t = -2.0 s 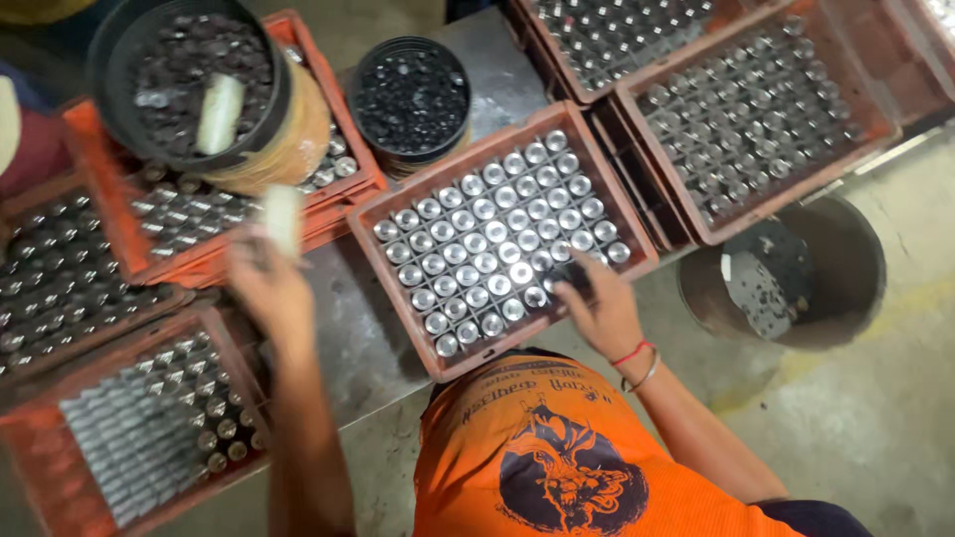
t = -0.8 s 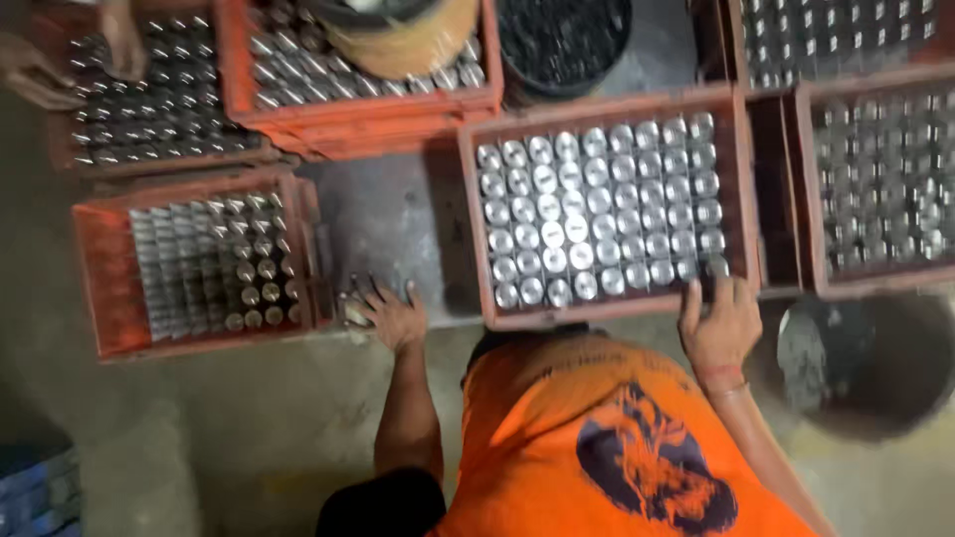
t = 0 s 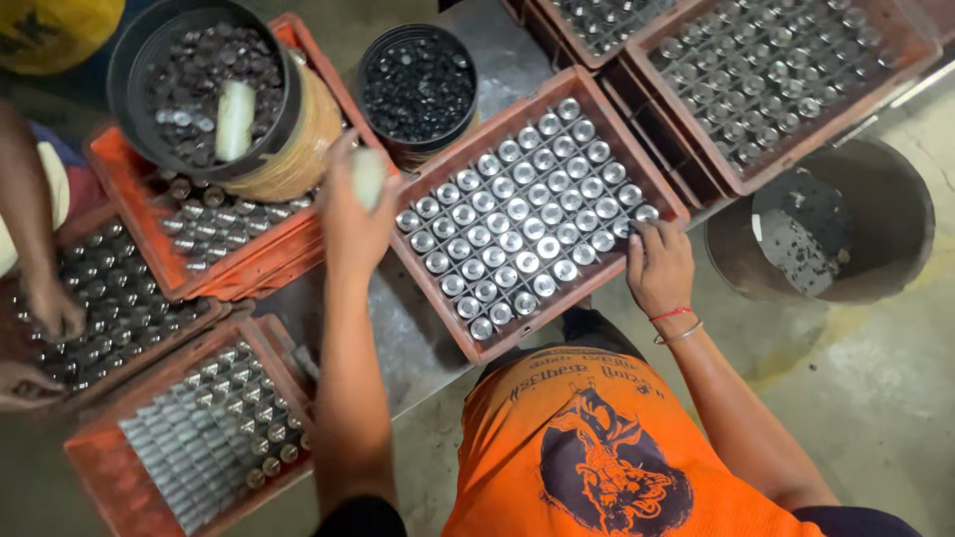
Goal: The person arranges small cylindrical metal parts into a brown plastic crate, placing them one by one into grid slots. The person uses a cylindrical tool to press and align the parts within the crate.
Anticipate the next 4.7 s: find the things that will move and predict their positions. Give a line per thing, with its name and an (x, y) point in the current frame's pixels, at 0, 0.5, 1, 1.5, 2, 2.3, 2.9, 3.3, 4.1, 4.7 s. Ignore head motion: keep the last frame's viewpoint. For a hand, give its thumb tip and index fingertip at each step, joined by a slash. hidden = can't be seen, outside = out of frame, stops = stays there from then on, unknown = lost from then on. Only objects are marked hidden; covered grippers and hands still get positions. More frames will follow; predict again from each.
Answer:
pale plastic cylindrical tool: (367, 178) (428, 97) stops
steel cylinder: hidden hidden hidden hidden (435, 269) (422, 254) hidden hidden hidden hidden
steel cylinder: hidden hidden hidden hidden hidden hidden hidden (574, 142) (529, 146) hidden
steel cylinder: hidden hidden hidden hidden hidden hidden hidden hidden (422, 291) (427, 250)
left hand: (387, 187)/(353, 145) (455, 176)/(434, 158) (443, 266)/(415, 263) (424, 275)/(405, 269) (441, 265)/(421, 261) (446, 265)/(434, 261) (423, 253)/(395, 246) (416, 247)/(398, 242) (332, 269)/(383, 252) (443, 259)/(410, 238)
right hand: (635, 238)/(635, 225) (623, 244)/(632, 235) (553, 195)/(562, 175) (572, 176)/(573, 165) (555, 195)/(564, 168) (556, 196)/(561, 173) (532, 170)/(546, 153) (579, 135)/(577, 120) (519, 153)/(534, 135) (578, 101)/(570, 107)

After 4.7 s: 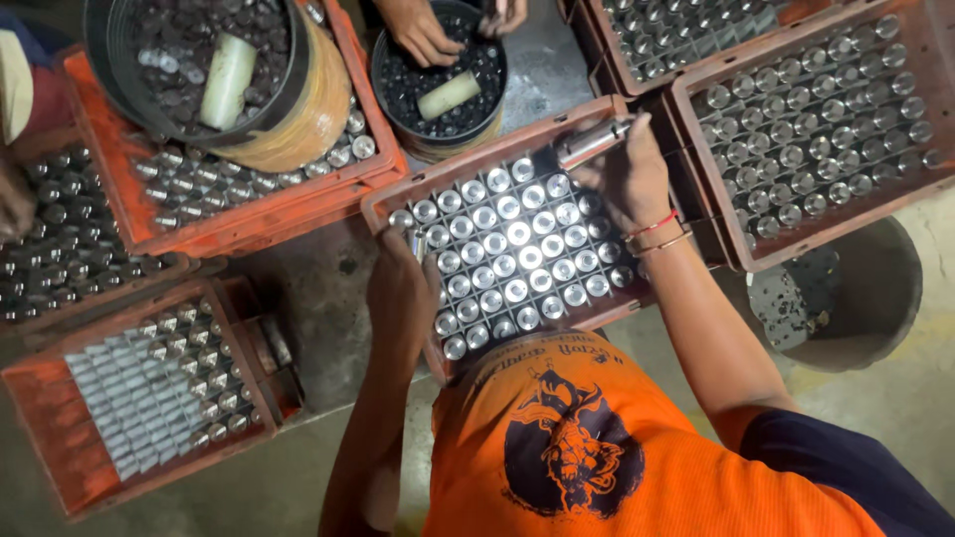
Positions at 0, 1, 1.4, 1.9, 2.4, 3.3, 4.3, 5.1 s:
steel cylinder: hidden (387, 219) (360, 249) hidden hidden hidden hidden hidden
steel cylinder: hidden hidden hidden (648, 130) (631, 133) (598, 138) stops
steel cylinder: (400, 221) hidden hidden hidden hidden (366, 199) hidden hidden
left hand: (431, 259)/(401, 232) (395, 213)/(380, 215) (362, 224)/(361, 214) (405, 208)/(400, 202) (394, 217)/(393, 203) (341, 197)/(361, 185) (456, 205)/(434, 202) (455, 198)/(435, 196)
right hand: (607, 125)/(597, 127) (588, 131)/(595, 120) (583, 147)/(593, 127) (638, 126)/(638, 118) (594, 144)/(603, 119) (562, 153)/(579, 137) (543, 163)/(553, 148) (560, 151)/(561, 129)

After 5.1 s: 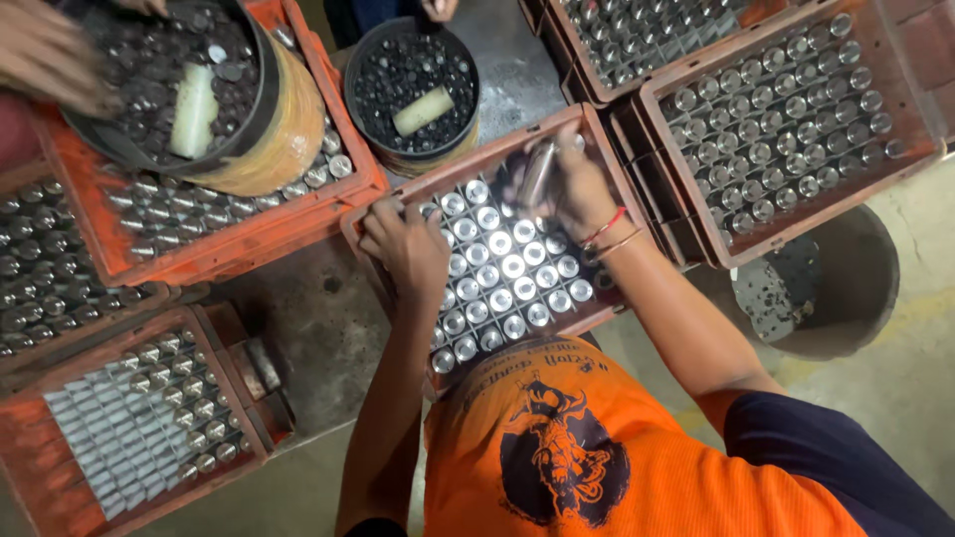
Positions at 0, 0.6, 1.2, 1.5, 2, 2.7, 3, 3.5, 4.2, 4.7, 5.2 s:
steel cylinder: hidden hidden (521, 191) (542, 187) (532, 197) hidden hidden hidden hidden hidden hidden
left hand: (436, 211)/(416, 210) (435, 220)/(414, 210) (459, 209)/(437, 202) (414, 192)/(418, 198) (453, 210)/(431, 200) (475, 201)/(464, 175) (470, 196)/(458, 185) (468, 192)/(442, 174) (488, 226)/(482, 207) (446, 189)/(449, 188) (485, 239)/(485, 211)
right hand: (537, 159)/(536, 138) (504, 205)/(523, 186) (522, 196)/(533, 183) (524, 199)/(537, 166) (509, 226)/(523, 205) (574, 181)/(583, 161) (570, 179)/(582, 160) (599, 152)/(618, 124) (550, 191)/(568, 177) (586, 166)/(586, 153) (552, 203)/(567, 167)

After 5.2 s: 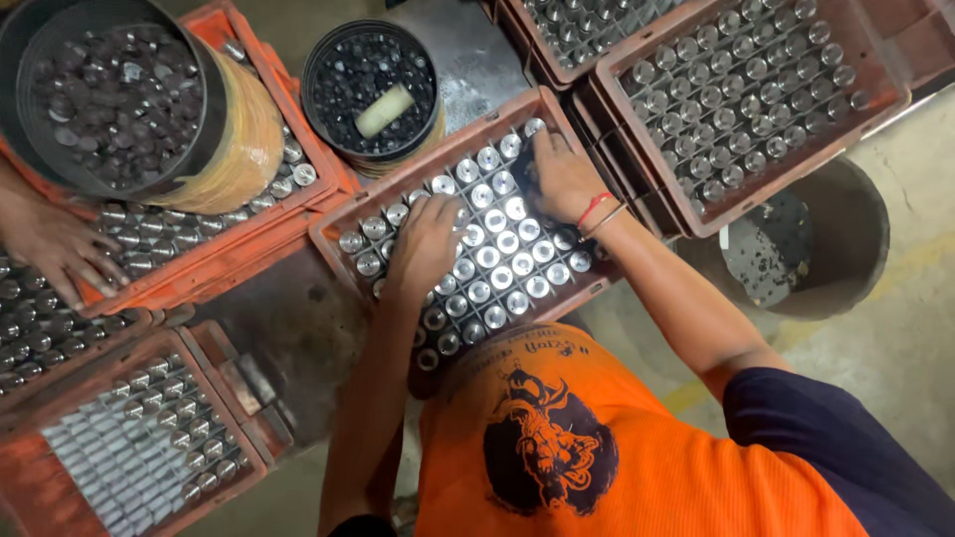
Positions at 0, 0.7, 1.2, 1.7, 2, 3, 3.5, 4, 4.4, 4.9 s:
steel cylinder: hidden hidden hidden (567, 190) (536, 179) hidden hidden hidden hidden hidden
left hand: (463, 233)/(459, 205) (463, 219)/(450, 207) (447, 234)/(425, 217) (435, 223)/(433, 214) (381, 207)/(398, 206) (458, 242)/(451, 223) (445, 243)/(434, 242) (450, 244)/(423, 232) (456, 245)/(444, 230) (464, 239)/(468, 219)
right hand: (528, 190)/(539, 152) (528, 195)/(537, 179) (538, 190)/(544, 184) (556, 184)/(566, 160) (546, 202)/(543, 173) (555, 180)/(567, 165) (597, 147)/(593, 140) (562, 184)/(553, 168) (562, 206)/(572, 183) (605, 177)/(597, 164)

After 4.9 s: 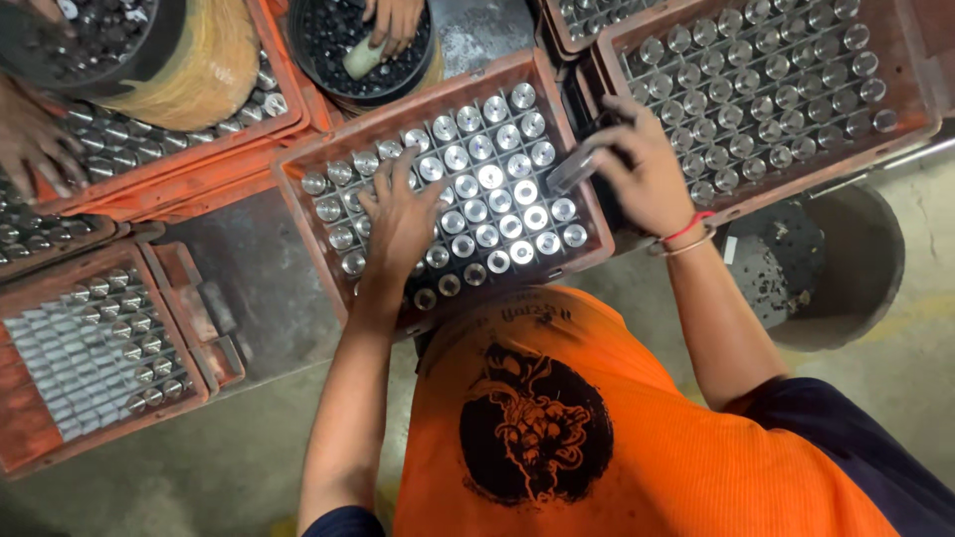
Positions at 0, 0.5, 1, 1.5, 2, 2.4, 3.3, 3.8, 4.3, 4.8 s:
steel cylinder: (573, 170) (553, 179) hidden hidden hidden hidden hidden hidden hidden hidden
steel cylinder: hidden hidden hidden hidden hidden hidden hidden hidden (331, 183) (379, 255)
left hand: (443, 203)/(450, 183) (387, 176)/(396, 171) (447, 204)/(433, 185) (475, 191)/(453, 178) (441, 169)/(439, 168) (490, 213)/(481, 186) (481, 195)/(468, 173) (374, 204)/(346, 195) (289, 189)/(301, 178) (407, 230)/(374, 200)
right hand: (594, 160)/(590, 146) (559, 192)/(557, 171) (524, 199)/(545, 182) (573, 177)/(575, 163) (531, 207)/(540, 191) (503, 209)/(513, 191) (530, 194)/(535, 166) (500, 215)/(495, 195) (487, 215)/(496, 205) (531, 185)/(535, 167)

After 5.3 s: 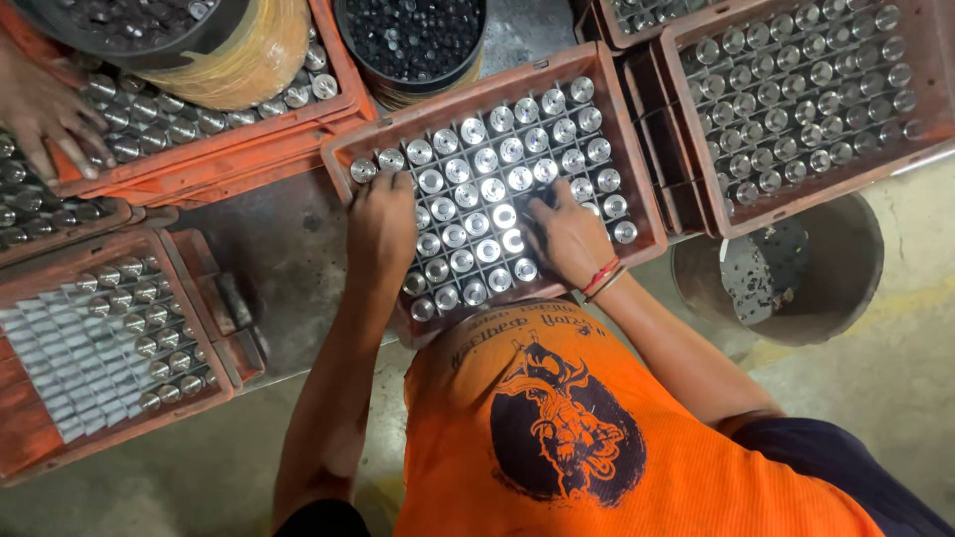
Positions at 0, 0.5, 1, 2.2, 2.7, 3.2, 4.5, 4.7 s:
steel cylinder: hidden hidden hidden hidden (514, 210) (488, 213) hidden hidden
steel cylinder: hidden hidden hidden hidden hidden hidden (551, 219) (586, 205)
left hand: (400, 197)/(404, 188) (442, 185)/(415, 178) (410, 165)/(402, 158) (451, 208)/(424, 195) (448, 203)/(428, 196) (427, 187)/(401, 170) (426, 213)/(403, 214) (418, 210)/(397, 205)
right hand: (528, 229)/(534, 209) (497, 218)/(510, 206) (539, 185)/(543, 171) (476, 223)/(483, 208) (504, 222)/(511, 173) (489, 235)/(481, 212) (555, 230)/(563, 210) (579, 207)/(576, 195)

